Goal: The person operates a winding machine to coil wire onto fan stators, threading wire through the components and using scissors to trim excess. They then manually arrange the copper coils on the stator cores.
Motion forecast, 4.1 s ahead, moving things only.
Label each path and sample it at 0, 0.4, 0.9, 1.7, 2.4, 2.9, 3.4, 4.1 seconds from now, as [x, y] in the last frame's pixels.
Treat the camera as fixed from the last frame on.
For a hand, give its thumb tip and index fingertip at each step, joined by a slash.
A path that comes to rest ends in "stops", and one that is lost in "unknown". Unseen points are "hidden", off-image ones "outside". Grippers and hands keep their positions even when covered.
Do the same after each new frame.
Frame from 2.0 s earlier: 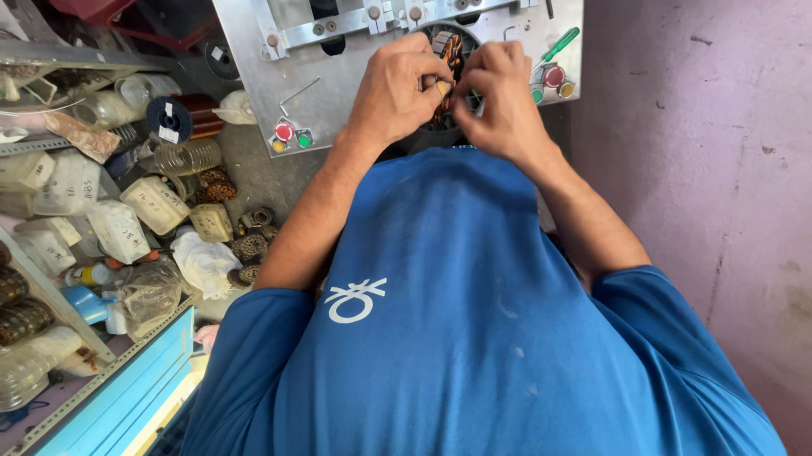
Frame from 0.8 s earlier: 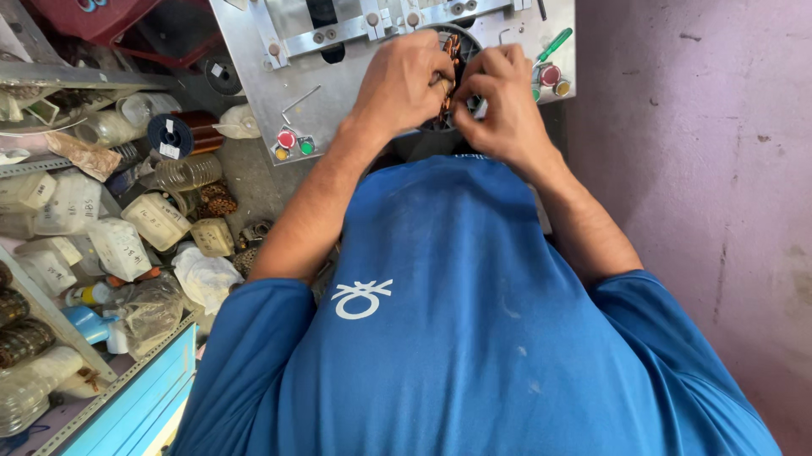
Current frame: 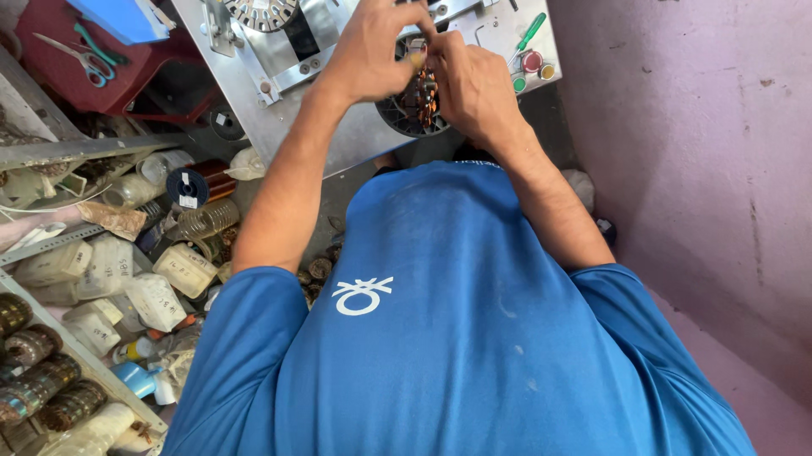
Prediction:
copper-wound fan stator with steel shaft: [428, 89] [423, 79] [426, 76] [428, 69] [439, 64] [429, 69] [430, 76] [447, 73]
left hand: [424, 61]/[424, 43] [392, 33]/[393, 38] [373, 38]/[374, 46] [396, 95]/[393, 83] [322, 142]/[319, 141] [392, 85]/[396, 82] [391, 83]/[398, 81] [460, 87]/[459, 81]
right hand: [431, 62]/[438, 52] [434, 69]/[453, 53] [438, 58]/[453, 56] [413, 116]/[454, 37] [404, 120]/[393, 92] [418, 104]/[416, 100] [443, 81]/[448, 78] [503, 73]/[523, 70]

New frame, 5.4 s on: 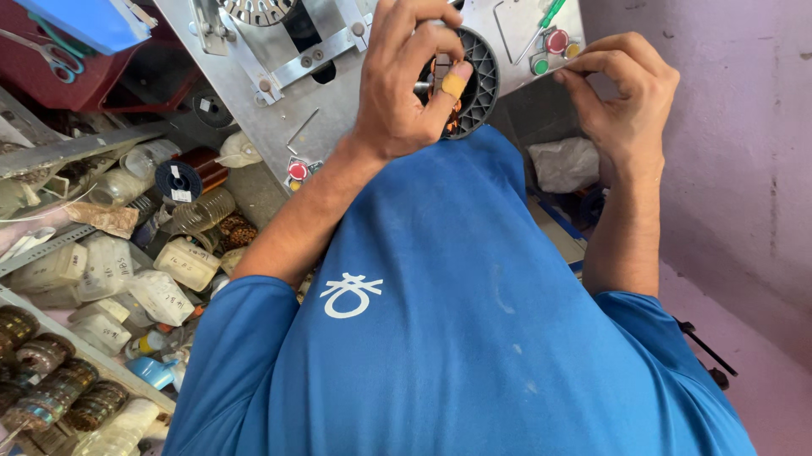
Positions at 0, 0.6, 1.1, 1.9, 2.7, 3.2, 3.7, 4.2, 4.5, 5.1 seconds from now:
left hand: [468, 72]/[459, 51] [515, 62]/[516, 51] [453, 85]/[457, 76] [459, 97]/[450, 82] [461, 93]/[448, 91] [456, 97]/[447, 94] [458, 98]/[452, 92] [453, 101]/[443, 97] [453, 102]/[445, 95] [459, 100]/[452, 91]
right hand: [564, 74]/[576, 69] [561, 88]/[561, 76] [539, 76]/[548, 66] [511, 82]/[515, 70] [484, 79]/[490, 73] [478, 96]/[476, 84] [484, 83]/[485, 76] [481, 89]/[484, 82] stops

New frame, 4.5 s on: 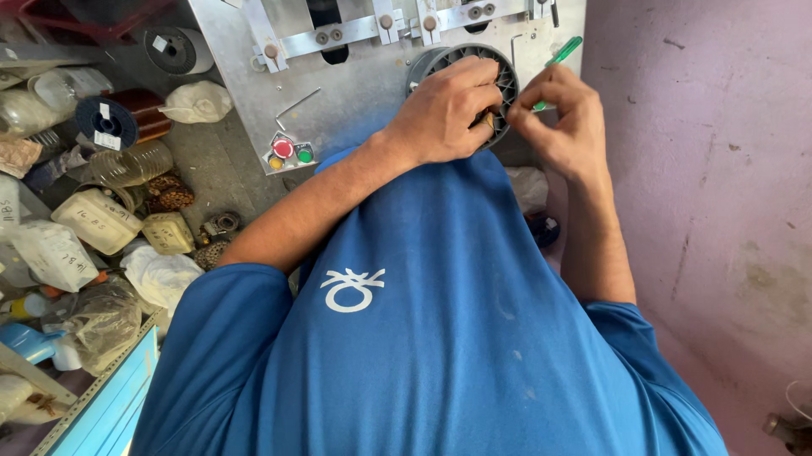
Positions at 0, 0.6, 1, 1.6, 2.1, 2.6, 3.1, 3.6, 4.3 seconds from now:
copper-wound fan stator with steel shaft: hidden hidden hidden [515, 129] [505, 114] [504, 115] [470, 134] [493, 124] [434, 247]
left hand: [490, 120]/[485, 112] [497, 119]/[492, 109] [494, 119]/[492, 111] [519, 80]/[521, 70] [486, 69]/[485, 68] [462, 86]/[456, 83] [459, 103]/[459, 89] [474, 58]/[475, 51] [312, 168]/[311, 163]
right hand: [510, 119]/[515, 113] [515, 118]/[516, 112] [531, 110]/[535, 111] [517, 104]/[522, 101] [498, 109]/[514, 105] [514, 107]/[527, 108] [567, 99]/[578, 106] [594, 29]/[609, 52] [288, 123]/[299, 126]

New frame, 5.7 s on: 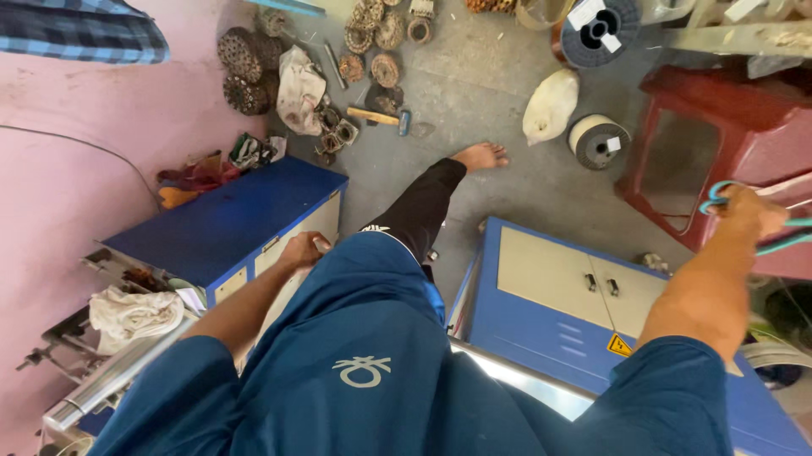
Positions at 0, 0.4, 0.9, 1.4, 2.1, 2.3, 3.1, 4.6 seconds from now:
scissors with light blue handles: [759, 193] [641, 186] outside outside outside outside outside outside
left hand: [330, 254]/[327, 243] [410, 216]/[408, 209] [622, 383]/[635, 380] outside outside outside outside outside
right hand: [739, 155]/[743, 164] [609, 182]/[602, 182] outside outside outside outside outside outside

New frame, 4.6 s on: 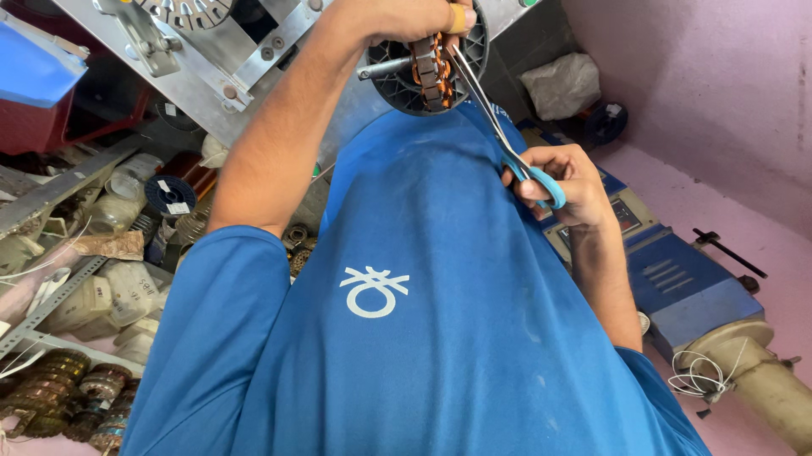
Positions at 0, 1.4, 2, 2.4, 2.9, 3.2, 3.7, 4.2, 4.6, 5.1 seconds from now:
copper-wound fan stator with steel shaft: [431, 63] [434, 58] [406, 81] [402, 103] [362, 89] stops
scissors with light blue handles: [505, 146] [560, 70] outside [423, 37] [423, 37] [423, 37] [423, 37] [423, 37] [423, 37] hidden
left hand: [472, 19]/[461, 36] outside/[461, 5] [422, 40]/[424, 47] [418, 71]/[414, 61] [402, 137]/[400, 127] [394, 167]/[396, 162] [380, 119]/[377, 120] [399, 127]/[376, 95] [374, 129]/[378, 119] [335, 138]/[334, 133]
right hand: [522, 186]/[509, 177] [528, 118]/[534, 109] outside [419, 103]/[411, 44] [415, 134]/[414, 123] [400, 151]/[397, 139] [394, 113]/[359, 119] [402, 116]/[393, 106] [372, 120]/[357, 126] [360, 120]/[357, 98]

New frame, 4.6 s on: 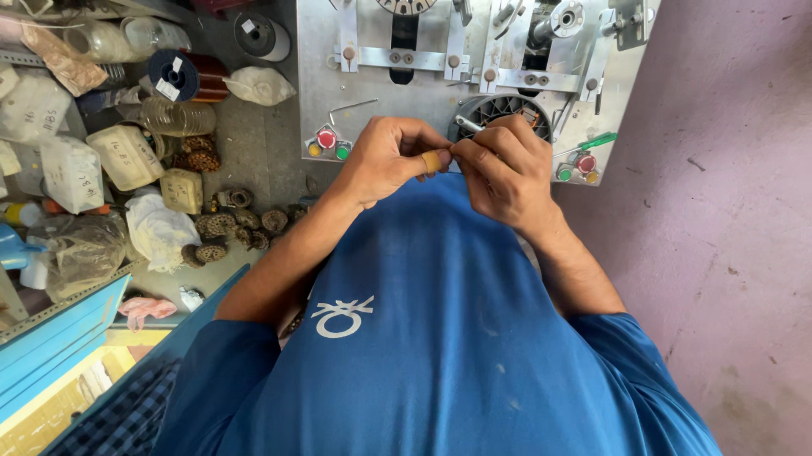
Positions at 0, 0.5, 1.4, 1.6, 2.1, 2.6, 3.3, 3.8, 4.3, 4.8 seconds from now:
left hand: [447, 155]/[451, 153] [425, 137]/[424, 134] [420, 127]/[414, 121] [418, 127]/[415, 122] [417, 120]/[416, 112] [423, 121]/[418, 114] [416, 117]/[415, 109] [420, 115]/[417, 107] [420, 116]/[419, 107] [416, 54]/[419, 28]
right hand: [459, 149]/[457, 142] [446, 143]/[459, 130] [442, 133]/[450, 121] [441, 126]/[448, 127] [431, 128]/[430, 112] [444, 123]/[437, 134] [433, 136]/[434, 117] [435, 131]/[445, 118] [440, 125]/[442, 115] [477, 109]/[470, 116]

